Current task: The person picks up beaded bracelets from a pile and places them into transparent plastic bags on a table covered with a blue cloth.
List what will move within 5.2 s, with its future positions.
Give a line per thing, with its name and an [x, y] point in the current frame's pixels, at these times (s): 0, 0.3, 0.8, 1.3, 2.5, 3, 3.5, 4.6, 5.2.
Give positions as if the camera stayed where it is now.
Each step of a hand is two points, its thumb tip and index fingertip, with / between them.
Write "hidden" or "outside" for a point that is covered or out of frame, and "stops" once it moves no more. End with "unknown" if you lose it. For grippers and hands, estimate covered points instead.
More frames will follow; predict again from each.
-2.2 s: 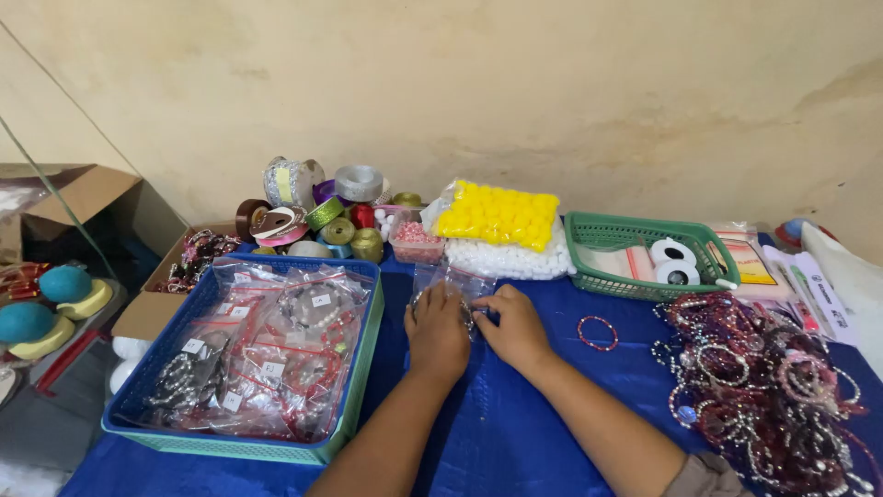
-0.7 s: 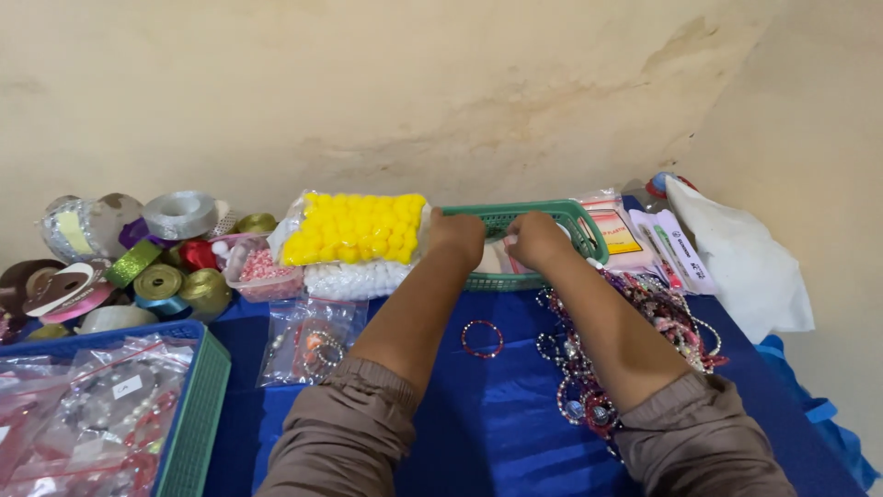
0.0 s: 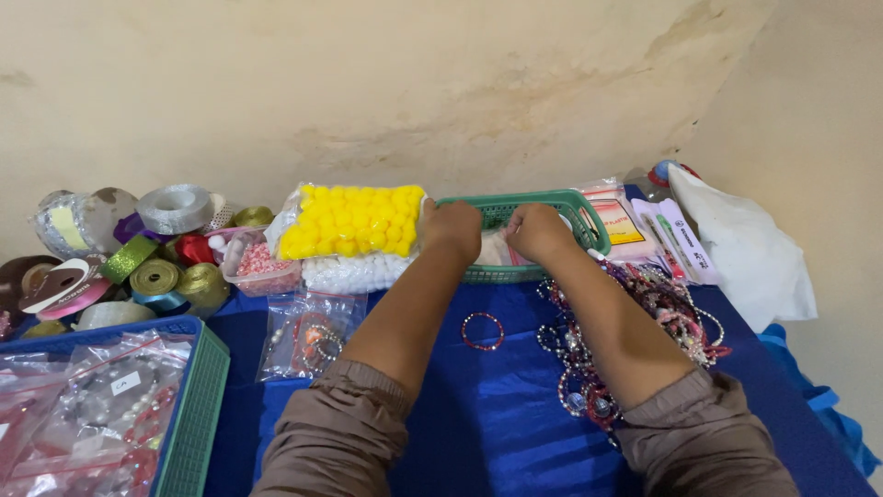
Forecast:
small clear zip bag: [497, 246] [493, 234] [440, 271] [389, 355] [397, 385] [400, 383] [403, 392] [404, 401] [398, 398]
left hand: [465, 230]/[466, 230] [476, 215]/[477, 213] [416, 246]/[415, 240] [362, 339]/[359, 321] [399, 368]/[390, 374] [394, 372]/[391, 371] [398, 372]/[393, 368] [399, 375]/[393, 369] [387, 366]/[385, 349]
right hand: [506, 235]/[515, 235] [508, 226]/[515, 222] [482, 254]/[477, 237] [428, 337]/[425, 322] [410, 375]/[408, 353] [416, 368]/[408, 350] [415, 372]/[408, 354] [409, 373]/[406, 350] [415, 365]/[418, 361]

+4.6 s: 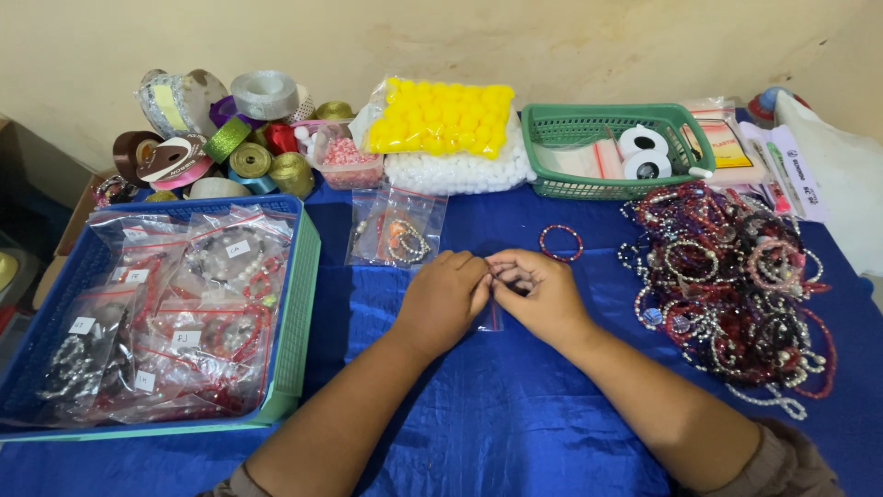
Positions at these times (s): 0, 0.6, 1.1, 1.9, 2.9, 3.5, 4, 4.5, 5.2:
small clear zip bag: [487, 308] [484, 304] [479, 305] [472, 292] [475, 293] [486, 277] [491, 272] [488, 289] [488, 294]
left hand: [488, 282]/[482, 276] [481, 270]/[479, 255] [480, 266]/[481, 268] [468, 257]/[466, 258] [473, 263]/[479, 261] [473, 268]/[467, 257] [464, 264]/[465, 258] [475, 273]/[476, 244] [637, 270]/[644, 252]
right hand: [491, 285]/[490, 263] [497, 278]/[501, 274] [491, 285]/[485, 276] [499, 284]/[481, 283] [494, 285]/[485, 279] [519, 263]/[508, 256] [522, 264]/[518, 258] [532, 253]/[534, 246] [689, 233]/[699, 223]

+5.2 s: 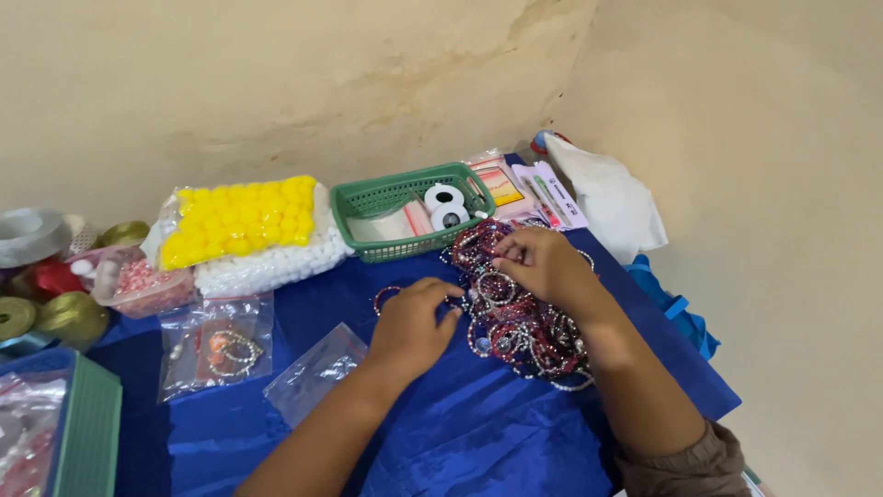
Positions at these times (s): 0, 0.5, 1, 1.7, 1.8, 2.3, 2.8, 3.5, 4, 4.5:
purple beaded bracelet: hidden [511, 310] [513, 308] [488, 277] [483, 276] [411, 303] [332, 357] [335, 392] [330, 390] [333, 369]
left hand: [457, 313]/[459, 294] [518, 333]/[509, 313] [512, 310]/[504, 302] [478, 266]/[482, 266] [468, 262]/[474, 261] [373, 279]/[392, 281] [296, 331]/[313, 337] [312, 365]/[309, 353] [311, 363]/[311, 358] [302, 363]/[297, 354]
right hand: [494, 266]/[500, 255] [531, 312]/[527, 300] [530, 320]/[529, 305] [510, 273]/[497, 254] [503, 282]/[489, 253] [433, 296]/[424, 273] [345, 332]/[343, 325] [329, 366]/[329, 357] [326, 357]/[318, 355] [347, 335]/[341, 333]

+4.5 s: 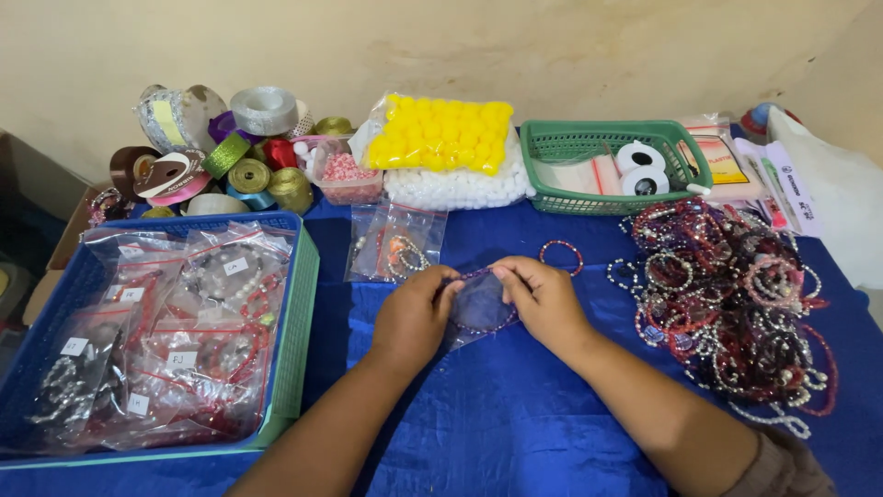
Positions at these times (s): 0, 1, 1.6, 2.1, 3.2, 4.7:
small clear zip bag: [473, 309] [473, 291] [476, 291] [477, 294] [470, 288] [494, 300]
purple beaded bracelet: [481, 301] [469, 313] [479, 293] [486, 304] [476, 316] [536, 340]
left hand: [460, 286]/[455, 277] [458, 289]/[453, 279] [458, 288]/[456, 274] [468, 295]/[468, 282] [462, 293]/[463, 276] [495, 332]/[506, 262]
right hand: [500, 273]/[493, 271] [494, 289]/[495, 271] [501, 274]/[499, 264] [485, 295]/[483, 279] [493, 292]/[488, 280] [561, 312]/[555, 307]

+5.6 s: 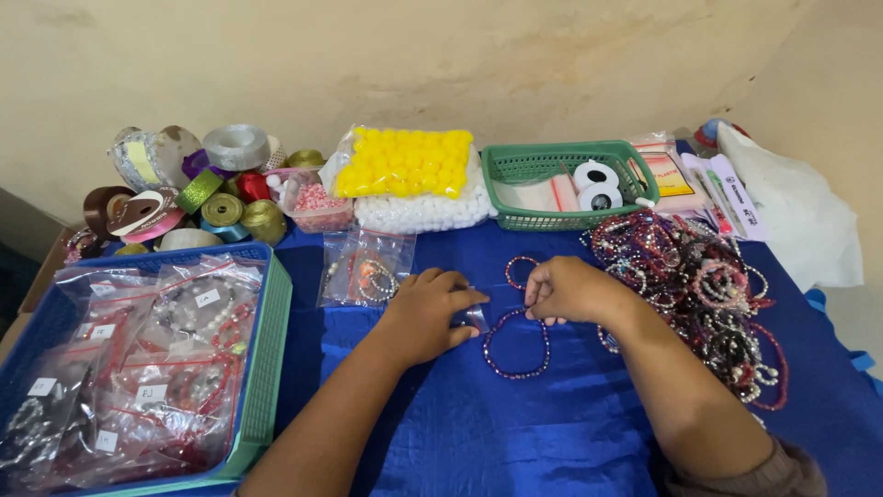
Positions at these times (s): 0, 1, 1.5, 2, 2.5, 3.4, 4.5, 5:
small clear zip bag: [469, 319] [460, 331] [457, 329] [458, 337] [455, 343] [470, 311] [457, 328] [456, 318]
purple beaded bracelet: [516, 344] [518, 346] [518, 346] [518, 346] [518, 346] [518, 346] [516, 342] [515, 321]
left hand: [469, 338]/[485, 301] [464, 301]/[476, 293] [460, 310]/[472, 296] [466, 311]/[471, 301] [462, 313]/[475, 299] [491, 343]/[475, 284] [468, 365]/[463, 300] [469, 352]/[460, 291]
right hand: [533, 318]/[533, 309] [487, 311]/[489, 311] [485, 309]/[492, 310] [485, 310]/[489, 310] [486, 306]/[491, 306] [485, 318]/[470, 289] [539, 378]/[521, 356] [539, 343]/[531, 333]

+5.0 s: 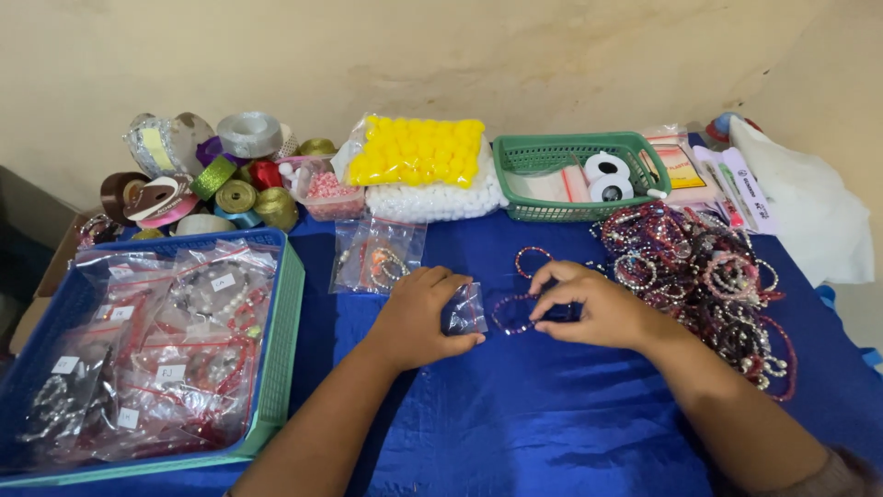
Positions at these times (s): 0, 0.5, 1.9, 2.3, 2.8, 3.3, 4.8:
small clear zip bag: [464, 309] [464, 294] [472, 299] [469, 334] [471, 329] [469, 322] [481, 317]
purple beaded bracelet: [521, 313] [478, 288] [486, 291] [479, 305] [477, 310] [472, 304] [480, 314]
left hand: [476, 343]/[468, 282] [479, 319]/[464, 263] [494, 320]/[464, 268] [465, 286]/[466, 285] [463, 280]/[467, 282] [452, 272]/[456, 272] [463, 279]/[475, 284]
right hand: [545, 334]/[537, 324] [500, 309]/[496, 298] [496, 271]/[499, 252] [495, 276]/[496, 254] [496, 274]/[495, 251] [497, 273]/[495, 263] [495, 280]/[490, 269]

